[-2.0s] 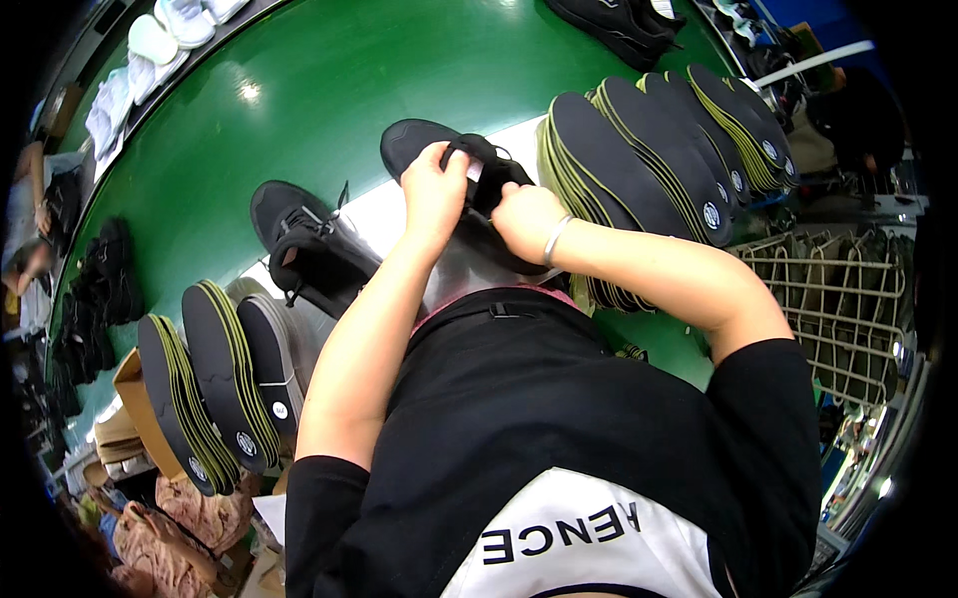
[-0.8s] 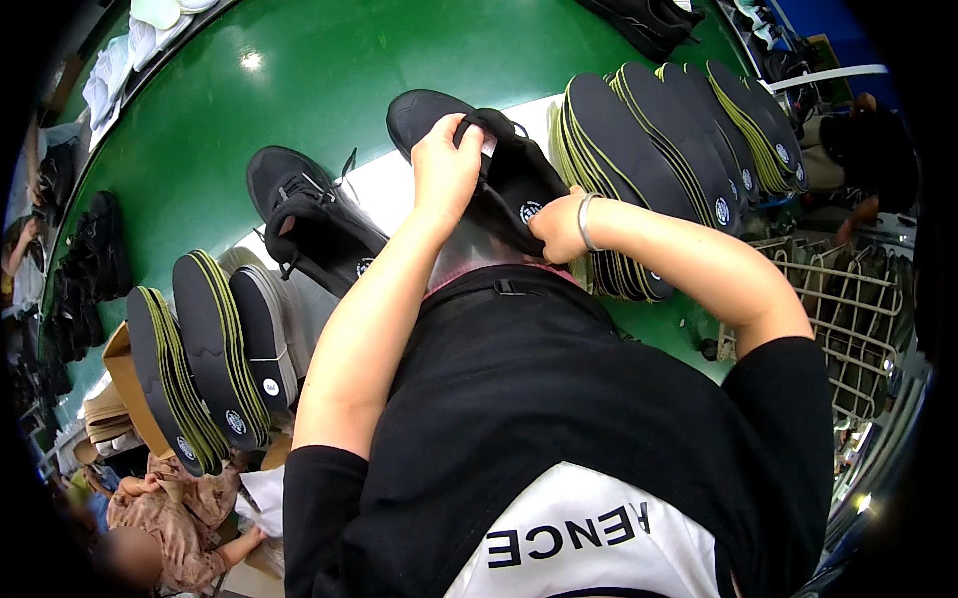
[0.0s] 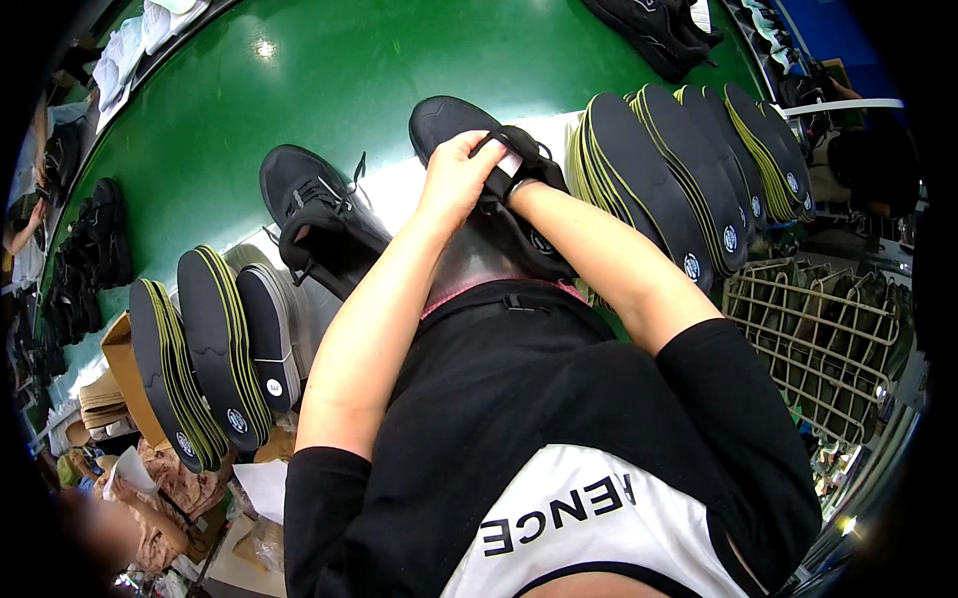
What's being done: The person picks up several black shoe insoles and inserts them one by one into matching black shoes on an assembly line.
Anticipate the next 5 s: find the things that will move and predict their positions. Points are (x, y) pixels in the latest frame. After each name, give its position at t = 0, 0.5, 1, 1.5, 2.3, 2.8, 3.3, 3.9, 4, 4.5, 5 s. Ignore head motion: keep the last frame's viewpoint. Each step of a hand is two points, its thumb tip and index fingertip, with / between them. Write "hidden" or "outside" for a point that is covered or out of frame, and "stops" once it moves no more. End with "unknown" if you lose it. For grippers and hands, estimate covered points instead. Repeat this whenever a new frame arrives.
black sneaker: (488, 176) (487, 177) (484, 177) (394, 179) (332, 43) stops
black sneaker with loose lace: (320, 218) (320, 218) (320, 218) (312, 210) (272, 88) stops
pair of black sneakers with white tag: (654, 31) (654, 31) (654, 31) (654, 31) (633, 7) (630, 22) outside (452, 168) (455, 172) stops
left hand: (502, 146)/(506, 142) (504, 143)/(504, 139) (496, 178)/(475, 142) (407, 213)/(354, 230) (439, 134)/(431, 95) (475, 195)/(466, 169) (467, 169)/(444, 137) (420, 239)/(369, 196) (415, 232)/(366, 189) (413, 221)/(358, 188) (407, 229)/(353, 201)
right hand: (452, 172)/(458, 151) (459, 181)/(459, 157) (544, 277)/(533, 253) (428, 285)/(425, 254) (671, 40)/(678, 28) (661, 54)/(671, 46) (580, 7)/(585, 5) (484, 239)/(499, 229) (507, 220)/(515, 207) (577, 191)/(574, 180) (611, 188)/(595, 192)

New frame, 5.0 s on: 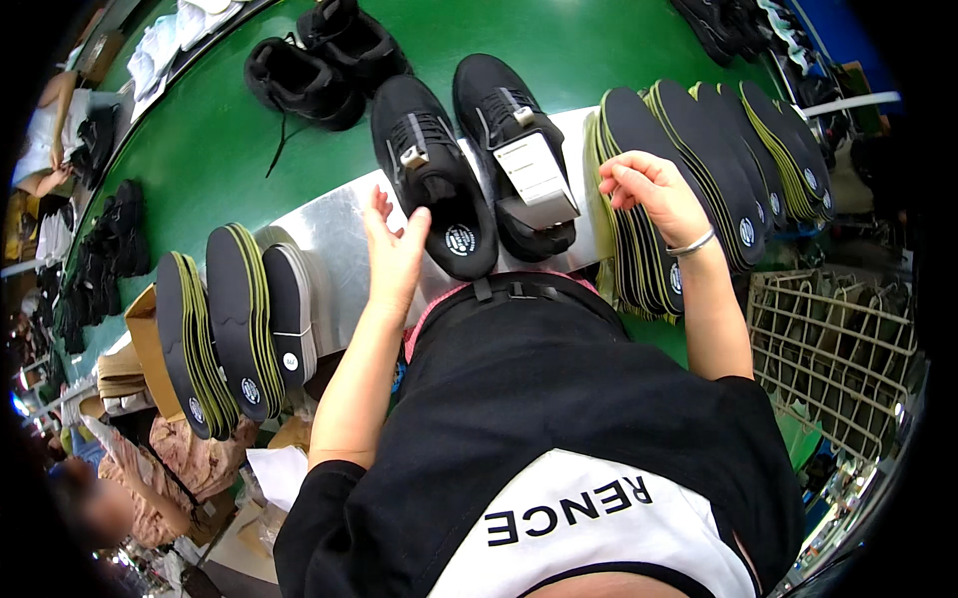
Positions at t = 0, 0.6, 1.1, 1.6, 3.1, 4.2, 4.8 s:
pair of black sneakers with white tag: (474, 164) (479, 155) (483, 144) (513, 86) (480, 20) stops
black sneaker with tongue buckle: hidden hidden hidden hidden (814, 15) (689, 2) outside
left hand: (424, 211)/(375, 186) (468, 216)/(430, 189) (491, 212)/(426, 191) (441, 196)/(413, 186) (417, 224)/(396, 198) unknown
right hand: (616, 169)/(603, 175) (560, 154)/(566, 142) (505, 182)/(539, 195) (551, 90)/(554, 99) unknown

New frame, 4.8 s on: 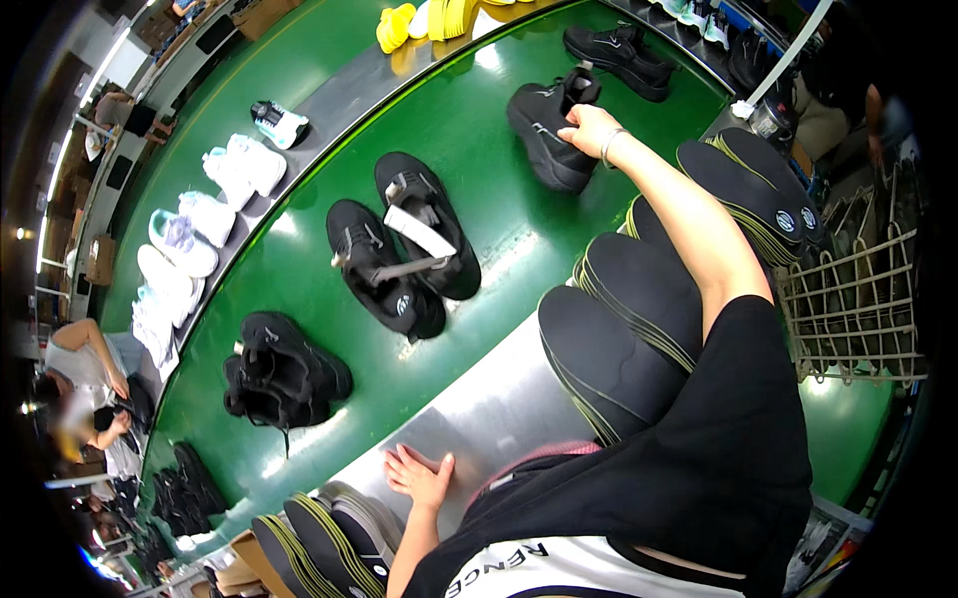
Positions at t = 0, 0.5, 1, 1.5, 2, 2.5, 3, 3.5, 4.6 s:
black sneaker with tongue buckle: (551, 132) (474, 451) (469, 463) (477, 455) (478, 450) (477, 448) (465, 455) (459, 464) (459, 464)
left hand: (453, 461)/(396, 449) (427, 451)/(390, 426) (451, 440)/(437, 420) (440, 418)/(449, 407) (441, 419)/(451, 407) (447, 432)/(443, 413) (488, 474)/(445, 449) (480, 532)/(457, 531) outside
right hand: (560, 132)/(569, 120) (550, 485)/(548, 475) (480, 475)/(482, 437) (467, 422)/(468, 417) (469, 421)/(469, 417) (481, 466)/(491, 404) (467, 493)/(442, 483) (435, 416)/(428, 398) (515, 577)/(511, 567)

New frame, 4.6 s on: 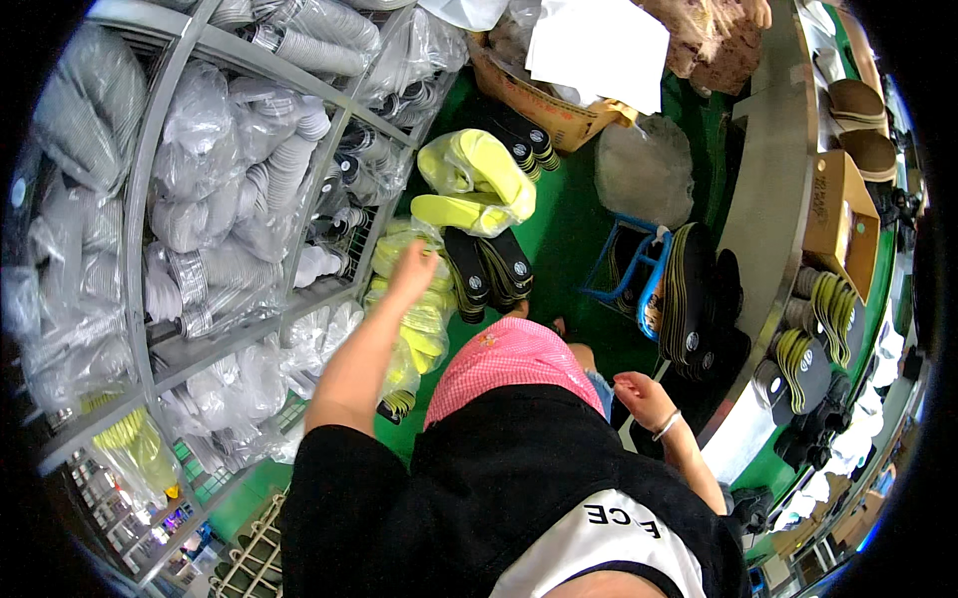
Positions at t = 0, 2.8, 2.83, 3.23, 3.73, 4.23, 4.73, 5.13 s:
black insole with yellow-green underside: hidden (508, 162) (511, 177) (589, 234) (706, 367) (733, 486) (669, 557) (637, 590)
left hand: (433, 252)/(420, 243) (249, 48)/(245, 26) (257, 48)/(252, 26) (412, 203)/(416, 192) (681, 358)/(687, 344) (683, 450)/(687, 436) (677, 440)/(679, 426) (707, 481)/(708, 475)
right hand: (619, 388)/(620, 378) (549, 196)/(553, 199) (549, 209)/(553, 215) (648, 312)/(643, 311) (701, 447)/(699, 441) (691, 545)/(694, 538) (618, 587)/(618, 587) outside

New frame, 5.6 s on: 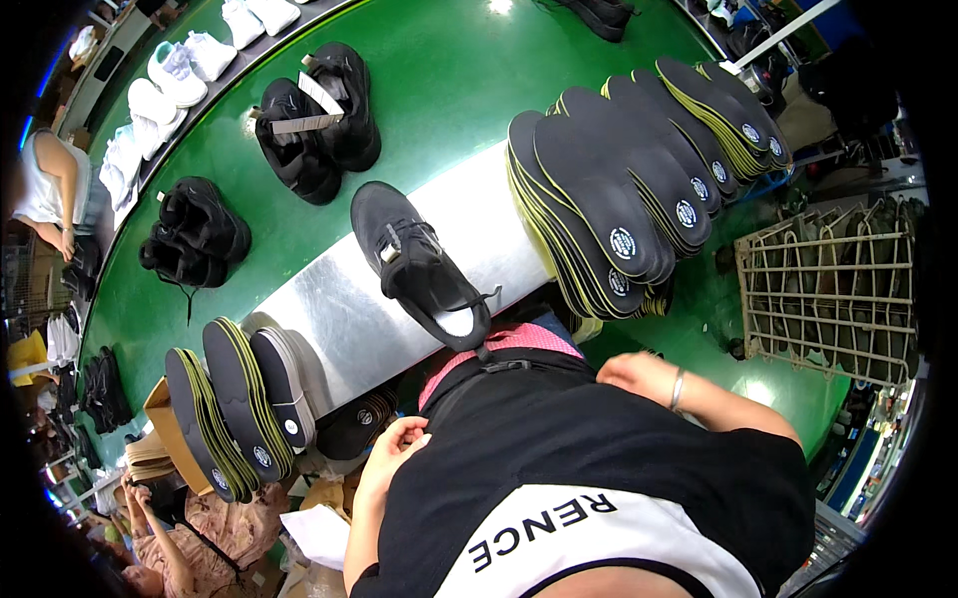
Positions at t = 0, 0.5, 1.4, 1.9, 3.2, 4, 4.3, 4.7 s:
black sneaker with tongue buckle: (419, 266) (419, 266) (419, 266) (419, 266) (419, 266) (419, 266) (419, 266) (408, 245)
black insole with yellow-green underside: (593, 191) (593, 191) (594, 182) (571, 161) (408, 236) (385, 243) (435, 246) (518, 266)
left hand: (430, 439)/(427, 425) (405, 434)/(397, 415) (195, 547)/(203, 527) outside/(181, 583) (406, 258)/(425, 224) (389, 287)/(375, 195) (431, 255)/(433, 203) (462, 271)/(470, 255)
right hand: (604, 385)/(601, 382) (594, 444)/(590, 431) (575, 196)/(606, 178) (568, 174)/(590, 157) (415, 349)/(426, 251) (433, 314)/(445, 284) (467, 285)/(473, 270) (538, 313)/(552, 292)

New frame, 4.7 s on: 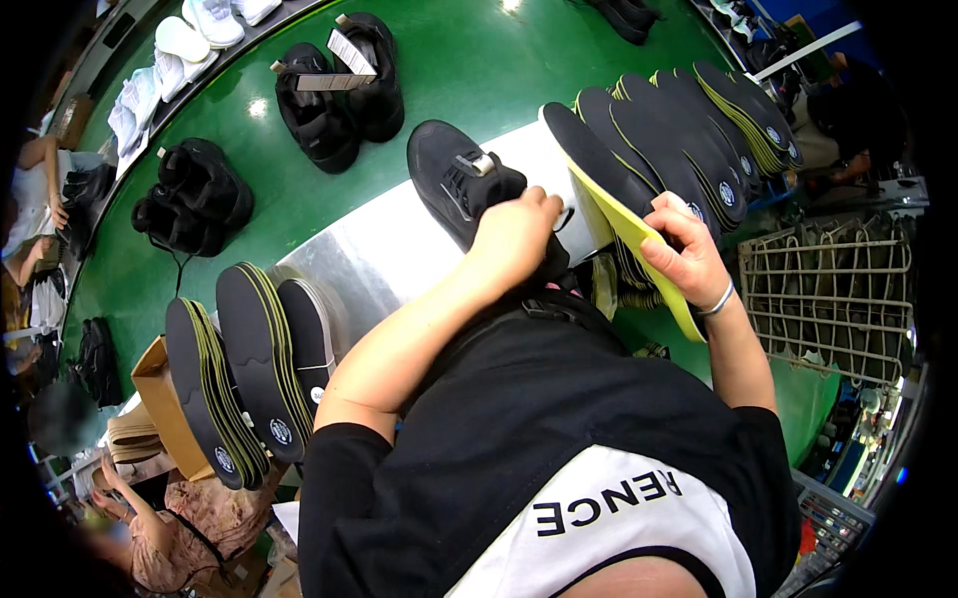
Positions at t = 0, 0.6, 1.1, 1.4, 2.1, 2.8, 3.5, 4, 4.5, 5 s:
black sneaker with tongue buckle: (476, 194) (486, 192) (473, 191) (487, 197) (476, 196) (482, 200) (488, 203) (404, 210) (377, 234) (379, 223)
black insole with yellow-green underside: (621, 206) (526, 234) (498, 217) (535, 230) (498, 212) (504, 220) (512, 228) (423, 242) (394, 268) (400, 261)
black sneaker with tongue buckle: (621, 16) (621, 16) (621, 16) (621, 16) (621, 16) (621, 16) (621, 16) (621, 16) outside outside
left hand: (540, 221)/(548, 207) (495, 176)/(489, 158) (483, 160)/(467, 153) (503, 158)/(482, 150) (488, 164)/(473, 155) (491, 164)/(476, 155) (494, 166)/(476, 153) (363, 198)/(375, 169) (356, 251)/(339, 231) (369, 241)/(351, 222)
right hand: (641, 251)/(645, 237) (574, 277)/(581, 268) (510, 263)/(512, 238) (569, 274)/(580, 256) (511, 244)/(507, 240) (520, 250)/(522, 243) (545, 280)/(531, 261) (565, 91)/(557, 87) (624, 46)/(633, 22) (599, 43)/(597, 33)

